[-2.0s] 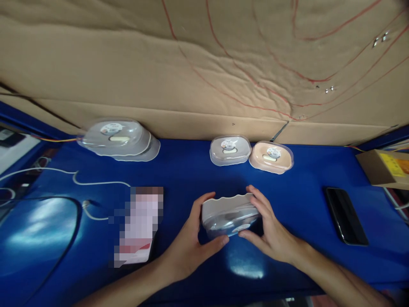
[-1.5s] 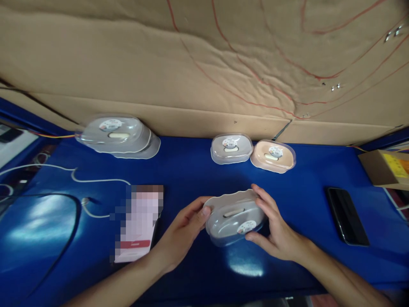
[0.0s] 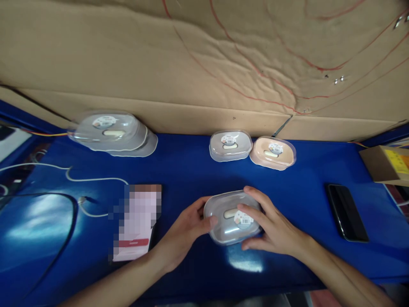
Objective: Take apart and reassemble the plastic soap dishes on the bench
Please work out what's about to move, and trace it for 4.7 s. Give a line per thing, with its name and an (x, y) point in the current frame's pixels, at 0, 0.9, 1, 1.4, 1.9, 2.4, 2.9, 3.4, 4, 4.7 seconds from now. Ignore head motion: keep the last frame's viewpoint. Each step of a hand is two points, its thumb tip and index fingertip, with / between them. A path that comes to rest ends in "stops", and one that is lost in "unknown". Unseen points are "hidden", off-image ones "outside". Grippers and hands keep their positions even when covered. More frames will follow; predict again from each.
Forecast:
gray soap dish with clear lid: (233, 217) (186, 159) (190, 159) (187, 155) stops
clear lid of gray soap dish: (231, 143) (231, 143) (231, 143) (231, 143) (240, 207) (249, 203) (247, 188) (246, 184) stops
gray slotted soap tray: (231, 148) (231, 148) (231, 148) (231, 148) (239, 212) (240, 226) (241, 236) (239, 223) (250, 212) (245, 189)
cream base of gray soap dish: hidden hidden hidden hidden hidden hidden hidden hidden (238, 238) (234, 228)
left hand: (219, 213)/(223, 201) (181, 173)/(166, 156) (184, 171)/(171, 155) (216, 164)/(217, 143) (231, 229)/(245, 203) (237, 248)/(229, 197) (228, 268)/(244, 218) (232, 257)/(229, 199) (230, 263)/(233, 197) (220, 246)/(235, 203)
right hand: (241, 248)/(237, 206) (244, 224)/(238, 200) (243, 223)/(237, 200) (244, 227)/(235, 206) (247, 231)/(243, 200) (269, 198)/(258, 188) (273, 193)/(252, 176) (250, 258)/(237, 215) (261, 236)/(247, 207) (253, 210)/(247, 198)

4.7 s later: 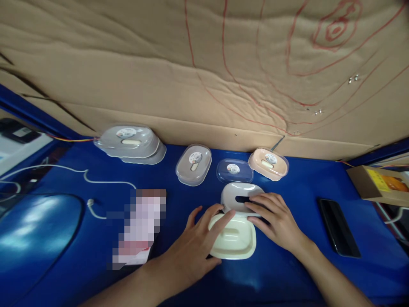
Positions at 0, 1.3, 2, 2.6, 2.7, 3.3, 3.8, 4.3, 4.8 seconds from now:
clear lid of gray soap dish: (235, 171) (242, 181) (246, 184) (240, 204) (239, 205) (237, 215) (236, 214) (239, 217) (242, 215)
gray slotted soap tray: (243, 200) (231, 222) (230, 221) (229, 214) (229, 216) (236, 224) (235, 226) (237, 232) (238, 228)
left hand: (218, 256)/(235, 211) (215, 244)/(227, 217) (213, 242)/(224, 209) (220, 236)/(215, 193) (223, 237)/(214, 192) (230, 247)/(219, 196) (229, 240)/(221, 199) (228, 234)/(223, 201) (229, 232)/(222, 198)
right hand: (251, 219)/(245, 207) (251, 203)/(249, 188) (252, 201)/(252, 184) (258, 223)/(252, 197) (258, 225)/(252, 198) (260, 239)/(246, 205) (252, 263)/(246, 203) (248, 239)/(249, 211) (254, 233)/(258, 216)

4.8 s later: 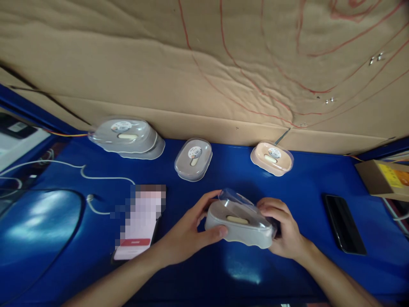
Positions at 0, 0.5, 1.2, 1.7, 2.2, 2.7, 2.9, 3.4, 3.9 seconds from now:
clear lid of gray soap dish: (243, 212) (243, 217) (241, 220) (243, 221) (247, 223) (249, 226) (249, 227) (247, 226) (239, 210)
gray slotted soap tray: (239, 224) (239, 228) (239, 233) (241, 236) (246, 239) (250, 248) (251, 245) (247, 241) (239, 217)
left hand: (229, 230)/(223, 194) (228, 237)/(225, 193) (229, 233)/(226, 200) (229, 241)/(228, 206) (228, 251)/(232, 208) outside/(233, 207) (233, 282)/(236, 213) (233, 259)/(233, 212) (228, 242)/(237, 212)
right hand: (256, 230)/(261, 213) (252, 241)/(253, 214) (251, 252)/(247, 216) (252, 257)/(250, 216) (257, 260)/(255, 219) (260, 258)/(260, 216) (263, 263)/(261, 219) (260, 258)/(259, 217) (260, 212)/(250, 198)

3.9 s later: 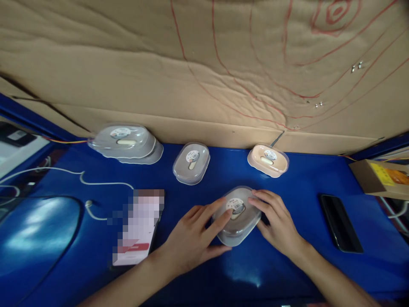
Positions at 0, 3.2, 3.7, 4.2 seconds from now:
clear lid of gray soap dish: (236, 211) (221, 172) stops
gray slotted soap tray: (236, 218) (220, 176) stops
black smartphone: (340, 222) hidden (334, 212) (334, 213)
left hand: (227, 244)/(234, 213) (217, 212)/(229, 190) stops

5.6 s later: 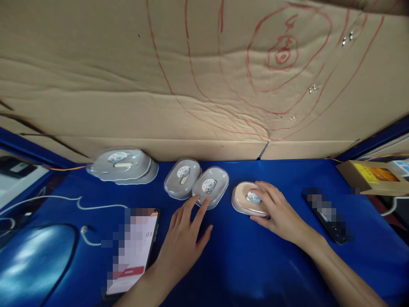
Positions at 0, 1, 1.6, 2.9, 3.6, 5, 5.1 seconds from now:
clear lid of peach soap dish: (252, 198) (237, 229) (239, 230) (240, 225) (251, 213) (251, 186) (251, 186)
peach slotted soap tray: (251, 201) (236, 234) (238, 235) (238, 235) (247, 222) (238, 235) (236, 234)
left hand: (205, 222)/(209, 199) (225, 255)/(225, 214) (223, 255)/(223, 213) (228, 265)/(213, 205) (221, 265)/(217, 214) (225, 260)/(222, 214) (225, 259)/(222, 213)
right hand: (254, 213)/(249, 192) (241, 260)/(230, 226) (246, 263)/(234, 221) (246, 257)/(235, 214) (257, 241)/(247, 204) (250, 267)/(235, 217) (246, 271)/(229, 228)

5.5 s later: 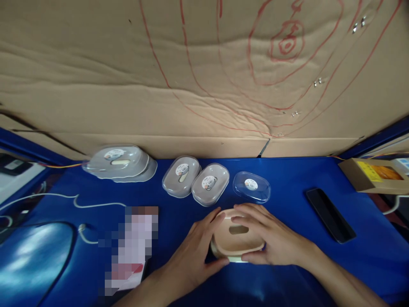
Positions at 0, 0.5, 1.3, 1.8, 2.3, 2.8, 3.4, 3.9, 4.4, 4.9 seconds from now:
clear lid of peach soap dish: (252, 186) (252, 186) (252, 186) (252, 186) (253, 183) (241, 208) (245, 214) (243, 211) (249, 217) (243, 204)
peach slotted soap tray: (238, 232) (245, 208) (241, 215) (241, 215) (241, 215) (241, 215) (248, 217) (251, 216) (252, 219) (244, 207)
cream base of peach soap dish: (237, 246) (241, 261) (243, 270) (239, 265) (238, 266) (239, 265) (239, 262) (239, 261) (239, 261) (237, 249)
left hand: (224, 258)/(223, 214) (226, 287)/(238, 243) (231, 302)/(227, 259) (233, 299)/(230, 244) (235, 305)/(229, 249) (232, 299)/(229, 249) (231, 292)/(216, 261) (228, 291)/(216, 260) (229, 292)/(217, 260) (226, 276)/(216, 251)
right hand: (243, 260)/(231, 225) (245, 228)/(240, 203) (249, 223)/(240, 204) (258, 200)/(252, 190) (258, 196)/(258, 181) (253, 223)/(250, 203) (256, 235)/(254, 212) (256, 232)/(248, 200) (260, 238)/(250, 205) (251, 226)/(246, 193)

